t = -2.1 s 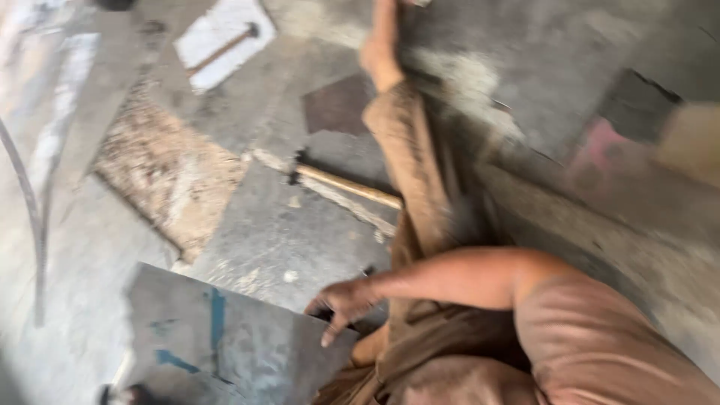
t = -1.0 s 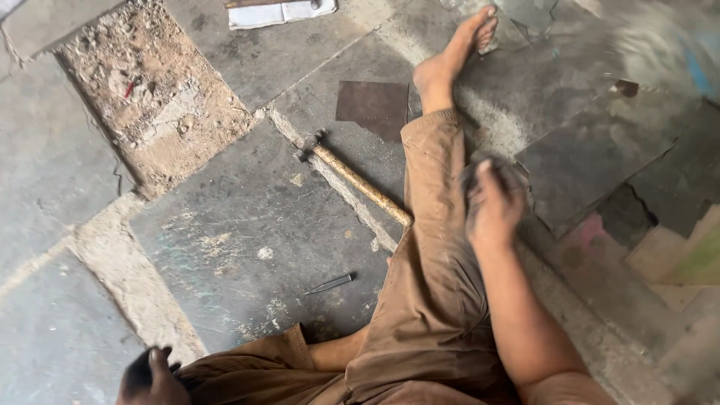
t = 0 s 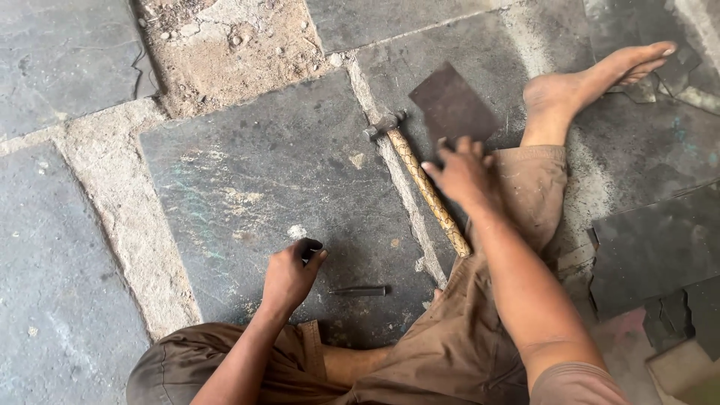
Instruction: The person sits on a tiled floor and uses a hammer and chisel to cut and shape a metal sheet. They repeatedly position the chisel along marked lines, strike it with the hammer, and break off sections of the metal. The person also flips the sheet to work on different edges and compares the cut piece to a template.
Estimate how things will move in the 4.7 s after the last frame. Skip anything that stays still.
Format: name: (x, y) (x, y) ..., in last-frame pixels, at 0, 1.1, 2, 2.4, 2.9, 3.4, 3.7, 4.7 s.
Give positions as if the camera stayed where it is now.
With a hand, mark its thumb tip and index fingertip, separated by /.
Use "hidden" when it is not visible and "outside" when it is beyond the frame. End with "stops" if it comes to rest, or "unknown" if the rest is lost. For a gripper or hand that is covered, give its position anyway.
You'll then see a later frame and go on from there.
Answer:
ball-peen hammer with yellow patterned handle: (422, 182) (353, 200) (288, 230) (272, 233) stops
rusty brown metal plate with a row of holes: (452, 107) (400, 161) (394, 157) (399, 157) (392, 153) (318, 226) (347, 229) (358, 216)
left hand: (323, 251)/(318, 245) (338, 274)/(327, 233) (324, 248)/(322, 218) (381, 223)/(363, 185) (369, 222)/(351, 185) (282, 227)/(290, 215) (317, 226)/(303, 207) (328, 223)/(330, 216)
right hand: (428, 166)/(441, 147) (406, 205)/(424, 201) (399, 191)/(434, 180) (399, 185)/(434, 178) (408, 163)/(405, 163) (356, 231)/(357, 206) (384, 190)/(376, 208) (409, 208)/(377, 209)

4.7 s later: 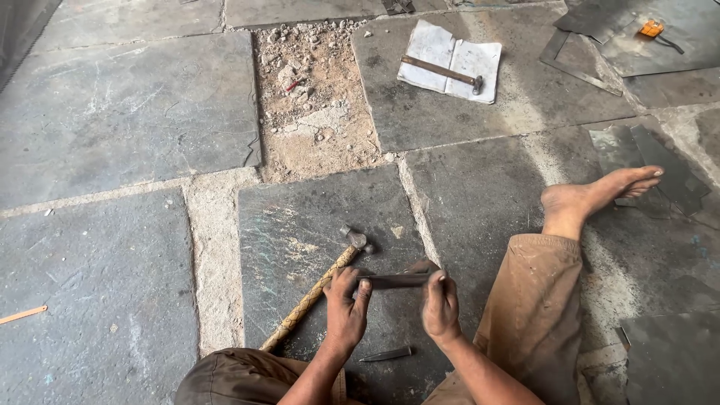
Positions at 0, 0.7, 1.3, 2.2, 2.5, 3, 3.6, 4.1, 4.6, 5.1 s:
rusty brown metal plate with a row of holes: (396, 278) (385, 286) (354, 276) (423, 279) stops
left hand: (370, 280)/(371, 276) (352, 290)/(362, 282) (293, 274)/(318, 264) (324, 276)/(328, 274) (339, 278)/(341, 276) (365, 282)/(377, 278) (373, 285)/(394, 283) (374, 287)/(396, 286) (380, 293)/(406, 292) (361, 291)/(401, 288)
right hand: (440, 274)/(412, 275) (418, 295)/(405, 290) (387, 288)/(396, 268) (449, 262)/(450, 261) (452, 269)/(456, 266) (445, 272)/(469, 265) (444, 272)/(471, 269) (445, 273)/(470, 269) (442, 269)/(481, 259) (442, 273)/(468, 270)

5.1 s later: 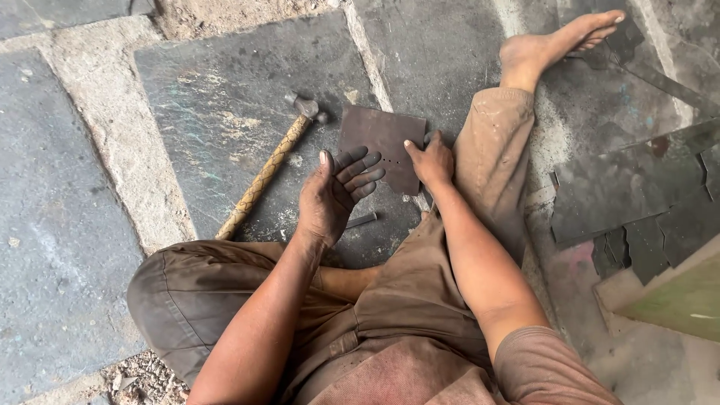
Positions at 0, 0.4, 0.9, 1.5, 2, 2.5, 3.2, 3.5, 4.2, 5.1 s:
ball-peen hammer with yellow patterned handle: (267, 171) (267, 171) (267, 171) (267, 171) (267, 171) (267, 171) (267, 171) (261, 164) (384, 158) (372, 228)
rusty brown metal plate with a row of holes: (384, 144) (382, 145) (379, 144) (377, 141) (379, 142) (381, 143) (386, 140) (441, 131) (454, 138) (454, 138)
plain grey metal sheet with scalloped ends: hidden hidden hidden hidden hidden hidden (396, 44) (396, 44) (396, 44) (343, 66)
left hand: (320, 151)/(363, 148) (353, 168)/(348, 168) (343, 166)/(336, 166) (311, 159)/(300, 156) (313, 157)/(301, 153) (363, 193)/(323, 163) (312, 169)/(272, 139) (263, 180)/(244, 161) (369, 168)/(364, 168) (313, 107)/(305, 80)
right hand: (399, 136)/(425, 131) (401, 137)/(425, 132) (400, 136)/(423, 133) (400, 134)/(422, 131) (401, 133)/(421, 131) (398, 138)/(410, 136) (410, 141)/(414, 127) (477, 119)/(489, 111) (369, 139)/(380, 119) (351, 200)/(346, 185)

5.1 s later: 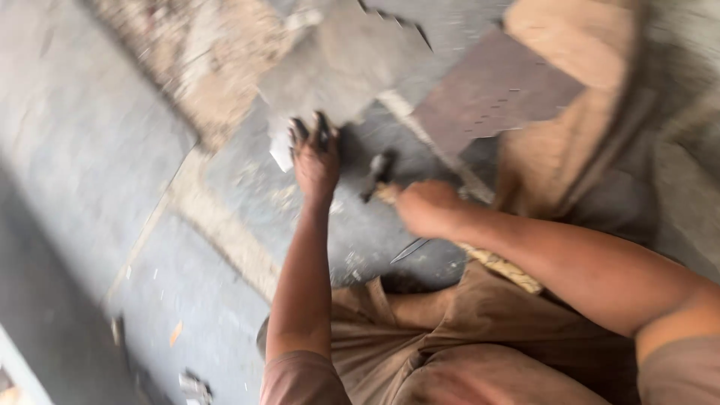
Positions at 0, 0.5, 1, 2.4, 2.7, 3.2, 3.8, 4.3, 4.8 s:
ball-peen hammer with yellow patterned handle: (444, 228) (450, 209) (410, 163) (421, 138) (385, 138) (387, 123) (371, 119) (353, 120) (340, 102)
plain grey metal sheet with scalloped ends: (338, 73) (288, 179) (289, 187) (289, 191) (291, 189) stops
left hand: (335, 132)/(316, 110) (314, 213)/(282, 206) (333, 178)/(284, 161) (326, 188)/(318, 147) (330, 182)/(337, 152) (333, 178)/(337, 149) stops
right hand: (410, 207)/(402, 189) (421, 207)/(397, 165) (389, 196)/(386, 186) (433, 166)/(444, 142) (394, 160)/(400, 122) (395, 152)/(403, 117) (381, 148)/(391, 112) (361, 138)/(363, 109) (351, 125)/(354, 97)

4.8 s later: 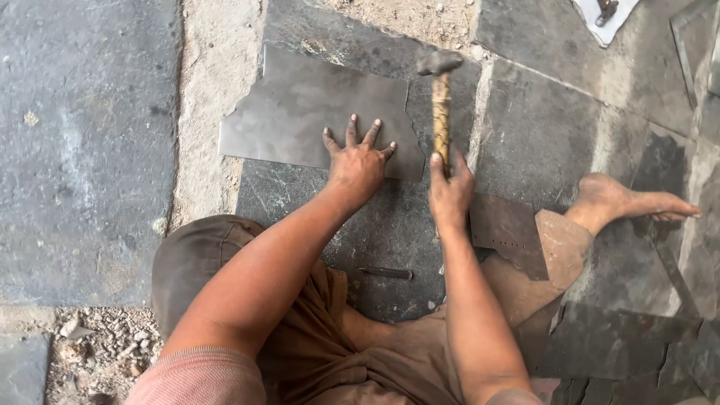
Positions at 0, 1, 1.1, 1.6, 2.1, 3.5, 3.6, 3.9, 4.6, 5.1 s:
ball-peen hammer with yellow patterned handle: (441, 133) (436, 177) (435, 176) (380, 118) (377, 127) (358, 134) (356, 140) (356, 138) (342, 148) (341, 145)
plain grey metal sheet with scalloped ends: (326, 115) (327, 116) (341, 124) (367, 128) (366, 131) (371, 122) stops
left hand: (377, 162)/(395, 144) (357, 147)/(337, 100) (373, 160)/(353, 111) (383, 181)/(382, 135) (387, 191)/(385, 140) (386, 204)/(387, 154) stops
right hand: (433, 154)/(447, 141) (430, 195)/(435, 200) (434, 192)/(432, 200) (397, 138)/(412, 126) (395, 149)/(410, 136) (384, 154)/(396, 137) (383, 155)/(394, 140) (382, 154)/(391, 141) (375, 158)/(384, 141) (371, 156)/(381, 141)

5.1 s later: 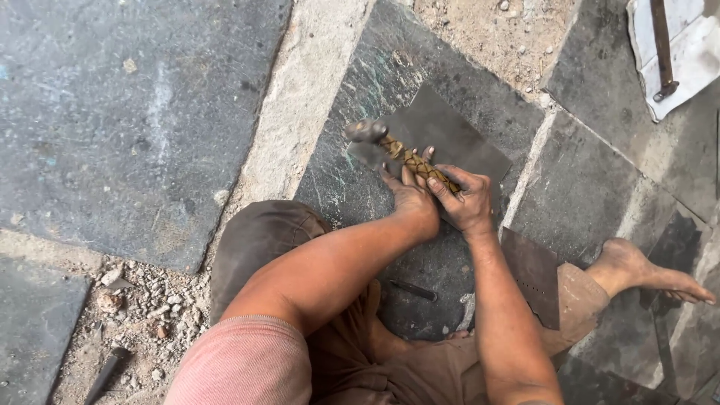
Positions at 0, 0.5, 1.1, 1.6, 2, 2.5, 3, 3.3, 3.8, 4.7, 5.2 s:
ball-peen hammer with yellow patterned handle: (419, 164) (438, 151) (460, 145) (460, 136) (477, 203) (421, 328) stops
plain grey metal sheet with scalloped ends: (433, 141) (430, 148) (427, 147) (427, 144) (435, 151) (441, 163) (429, 165) (459, 185) (492, 241) (506, 282) (542, 330)
left hand: (425, 222)/(432, 174) (426, 226)/(439, 173) (420, 222)/(443, 168) (424, 223)/(443, 169) (440, 159)/(430, 152) (421, 146)/(404, 106) (413, 94)/(392, 100) (419, 107)/(410, 89) (455, 189)/(464, 191) (454, 255)/(463, 248) (479, 284)/(410, 189)
right hand: (430, 177)/(439, 164) (446, 174)/(456, 167) (461, 168)/(463, 173) (457, 156)/(468, 161) (468, 213)/(476, 219) (457, 259)/(478, 248) (458, 235)/(475, 226) (512, 238)/(507, 238) (531, 270)/(515, 263) (545, 303)/(527, 277) outside/(570, 395)

